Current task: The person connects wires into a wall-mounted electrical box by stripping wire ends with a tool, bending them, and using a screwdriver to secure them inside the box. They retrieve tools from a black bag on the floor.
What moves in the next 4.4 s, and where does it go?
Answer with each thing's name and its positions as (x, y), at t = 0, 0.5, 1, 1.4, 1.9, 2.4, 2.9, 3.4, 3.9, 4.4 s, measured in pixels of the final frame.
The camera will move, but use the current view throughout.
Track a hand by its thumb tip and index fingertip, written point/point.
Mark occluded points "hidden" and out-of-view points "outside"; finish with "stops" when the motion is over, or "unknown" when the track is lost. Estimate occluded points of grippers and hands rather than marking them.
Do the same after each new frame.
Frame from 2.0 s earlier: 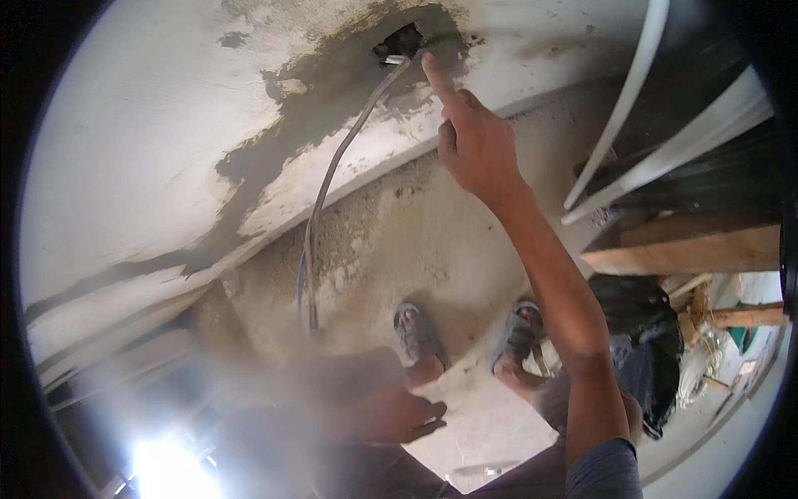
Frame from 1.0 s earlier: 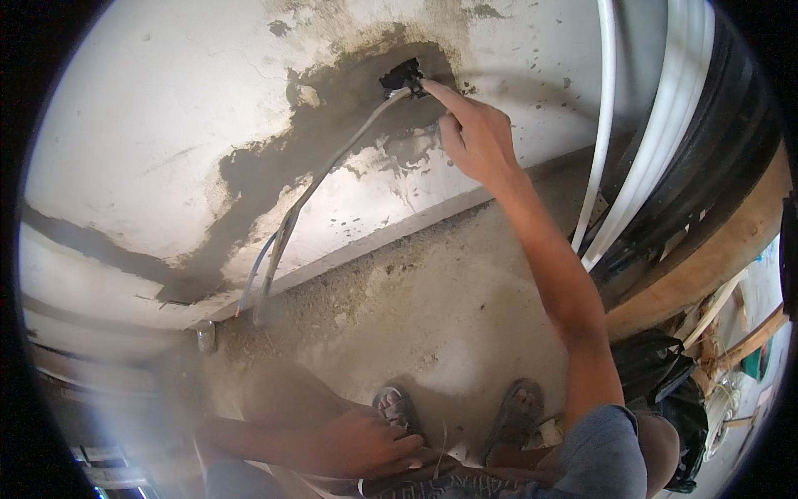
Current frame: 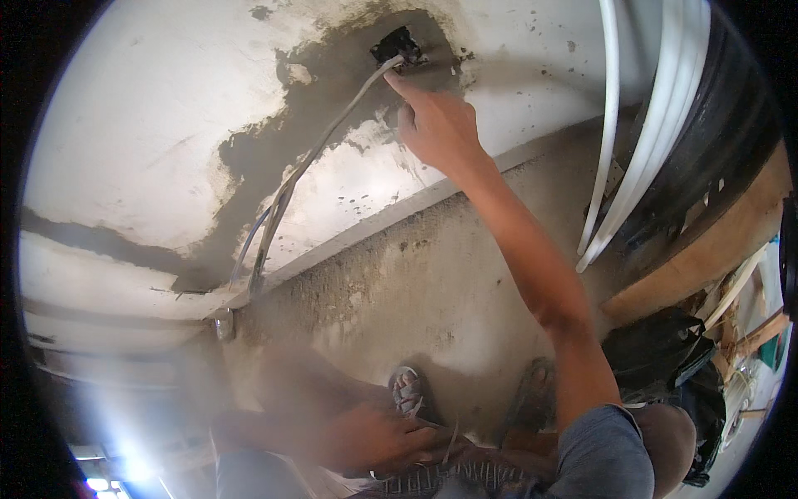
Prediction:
bundle of electrical wires: (312, 158) (312, 158) (312, 158) (312, 158) (312, 158) (312, 158) (312, 158) (312, 158) (312, 158) (325, 182)
left hand: (420, 464)/(437, 434) (421, 428)/(425, 401) (419, 441)/(428, 410) (421, 440)/(425, 412) (424, 439)/(431, 412) (429, 434)/(432, 409) (426, 437)/(429, 412) (424, 442)/(433, 411) stops
right hand: (408, 109)/(395, 86) (425, 89)/(407, 73) (433, 30)/outside (412, 42)/outside (444, 36)/(454, 13) (399, 46)/(389, 44) (398, 41)/outside (410, 27)/outside (374, 88)/(373, 55) (398, 87)/(383, 66)

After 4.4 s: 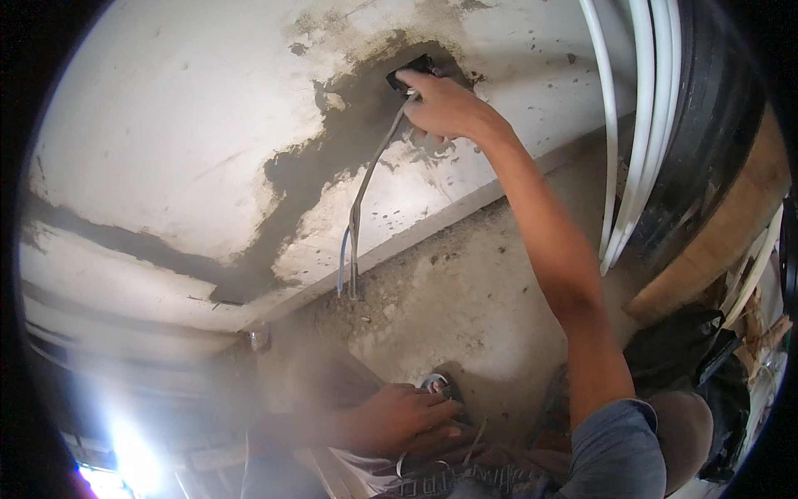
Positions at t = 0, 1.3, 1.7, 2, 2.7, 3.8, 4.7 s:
bundle of electrical wires: (363, 190) (374, 83) (345, 111) (328, 137) (331, 147) (360, 164) (357, 167)
left hand: (450, 434)/(457, 407) (353, 81)/(363, 90) (322, 99)/(335, 106) (330, 118)/(348, 112) (326, 129)/(341, 120) (384, 162)/(376, 149) (390, 182)/(386, 175)
right hand: (421, 107)/(406, 88) (413, 132)/(407, 102) (428, 128)/(424, 93) (420, 116)/(420, 85) (430, 119)/(430, 90) (445, 112)/(439, 84) (434, 125)/(429, 86)

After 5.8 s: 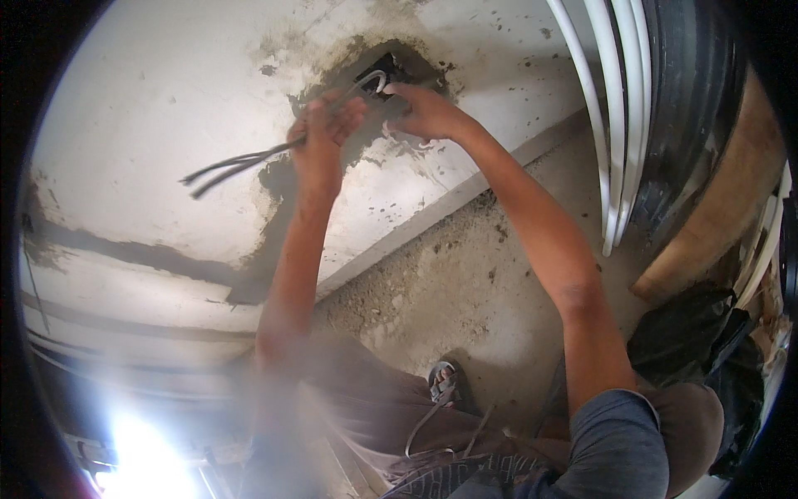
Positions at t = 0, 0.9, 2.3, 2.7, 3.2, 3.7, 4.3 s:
bundle of electrical wires: (299, 141) (364, 187) (449, 172) (440, 170) (452, 157) (451, 175) (412, 110)
left hand: (318, 98)/(336, 92) (368, 154)/(374, 137) (459, 154)/(477, 164) (464, 167)/(475, 169) (491, 174)/(494, 163) (481, 196)/(483, 183) (441, 196)/(427, 172)
right hand: (386, 123)/(384, 88) (419, 155)/(418, 137) (640, 249)/(633, 251) (496, 208)/(491, 190) (514, 193)/(523, 178) (514, 203)/(529, 195) (507, 32)/(529, 24)

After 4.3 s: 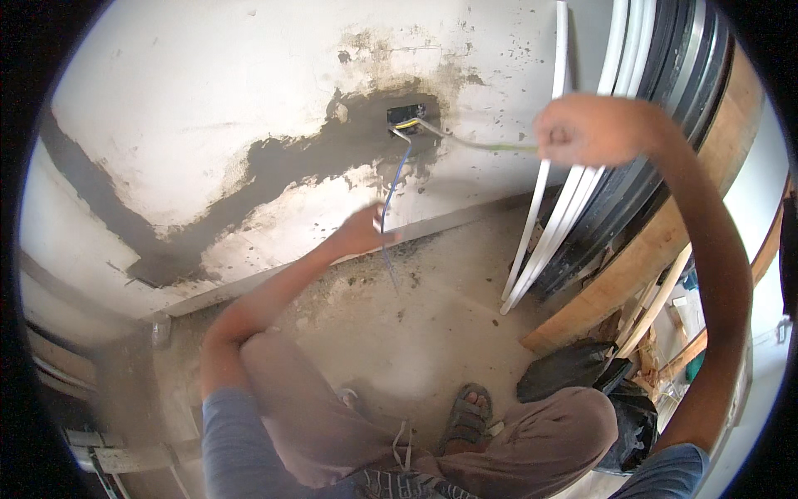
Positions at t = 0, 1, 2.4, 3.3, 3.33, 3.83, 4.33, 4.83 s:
bundle of electrical wires: (424, 156) (459, 176) (412, 190) (400, 198) (400, 197) (405, 196) (425, 198) (439, 196)
thin strip of dirty tape: hidden (465, 207) (463, 197) (447, 207) (447, 206) (473, 284) (491, 346) (499, 347)
left hand: (394, 232)/(385, 207) (280, 41)/(283, 41) (402, 126)/(413, 140) (404, 135)/(403, 146) (403, 135)/(402, 147) (403, 139)/(417, 137) (424, 176)/(431, 196) (359, 211)/(367, 222)
right hand: (548, 150)/(558, 149) (501, 234)/(500, 235) (452, 251)/(453, 246) (414, 137)/(415, 147) (417, 145)/(418, 155) (482, 275)/(483, 272) (469, 298)/(468, 299) (436, 283)/(433, 280)

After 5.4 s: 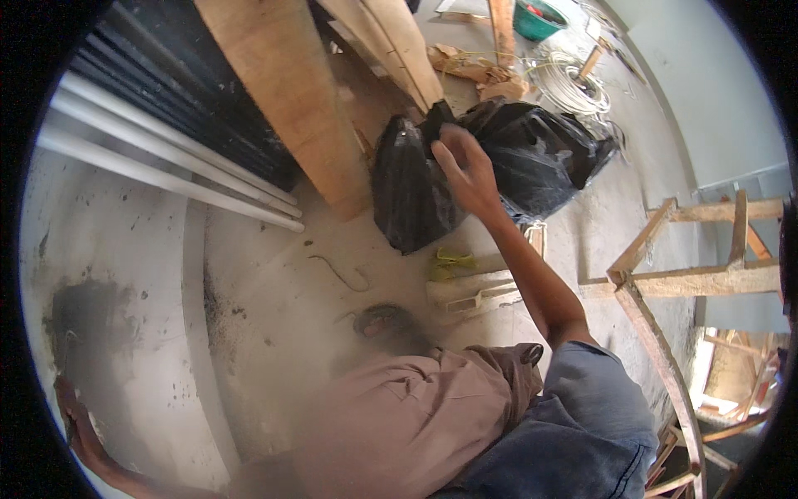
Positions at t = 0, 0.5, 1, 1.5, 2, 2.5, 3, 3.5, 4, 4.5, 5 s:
bundle of electrical wires: (118, 367) (141, 357) (113, 380) stops
smaller black plastic bag: (414, 185) (416, 213) (413, 197) stops
larger black plastic bag: (539, 156) (539, 156) (529, 149) (520, 167) (528, 157) (523, 162) (518, 164) (508, 180) (514, 182) (518, 171) (529, 167)
black cardboard box: hidden hidden hidden hidden (550, 155) (538, 158) (531, 160) (512, 194) (529, 207) (546, 193) (581, 163)
right hand: (429, 158)/(433, 154) (392, 295)/(386, 284) (543, 172)/(552, 161) (478, 231)/(478, 227) (587, 156)/(580, 119) (538, 140)/(536, 129) (536, 142)/(534, 138) (531, 165)/(533, 151) (525, 191)/(522, 176) (562, 192)/(555, 181) (618, 172)/(611, 174)

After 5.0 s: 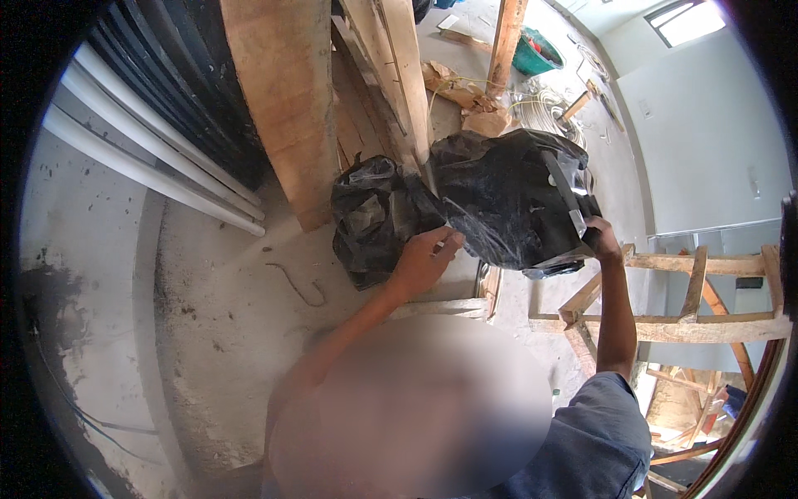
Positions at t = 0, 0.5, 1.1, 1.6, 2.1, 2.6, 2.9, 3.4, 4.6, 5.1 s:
larger black plastic bag: (499, 202) (478, 190) (486, 199) (486, 199) (486, 199) (498, 182) (484, 194) (482, 201) (494, 200) (494, 200)
black cardboard box: (551, 206) (515, 195) (529, 251) (242, 296) (268, 301) (308, 303) stops
green and black cordless drill: hidden hidden hidden hidden hidden hidden hidden hidden (501, 293) (424, 299)
left hand: (461, 240)/(459, 242) (520, 248)/(501, 198) (551, 334)/(593, 300) (288, 344)/(280, 311) (320, 342)/(312, 315) (500, 263)/(526, 234) (459, 253)/(466, 231) (410, 325)/(409, 310) (391, 288)/(394, 272) (361, 291)/(364, 278)
right hand: (586, 219)/(578, 219) (568, 221)/(559, 219) (570, 289)/(561, 275) (300, 308)/(285, 276) (427, 309)/(398, 305) (536, 183)/(529, 139) (498, 212)/(503, 212) (500, 208)/(502, 202) (502, 304)/(492, 274) (433, 322)/(428, 286)

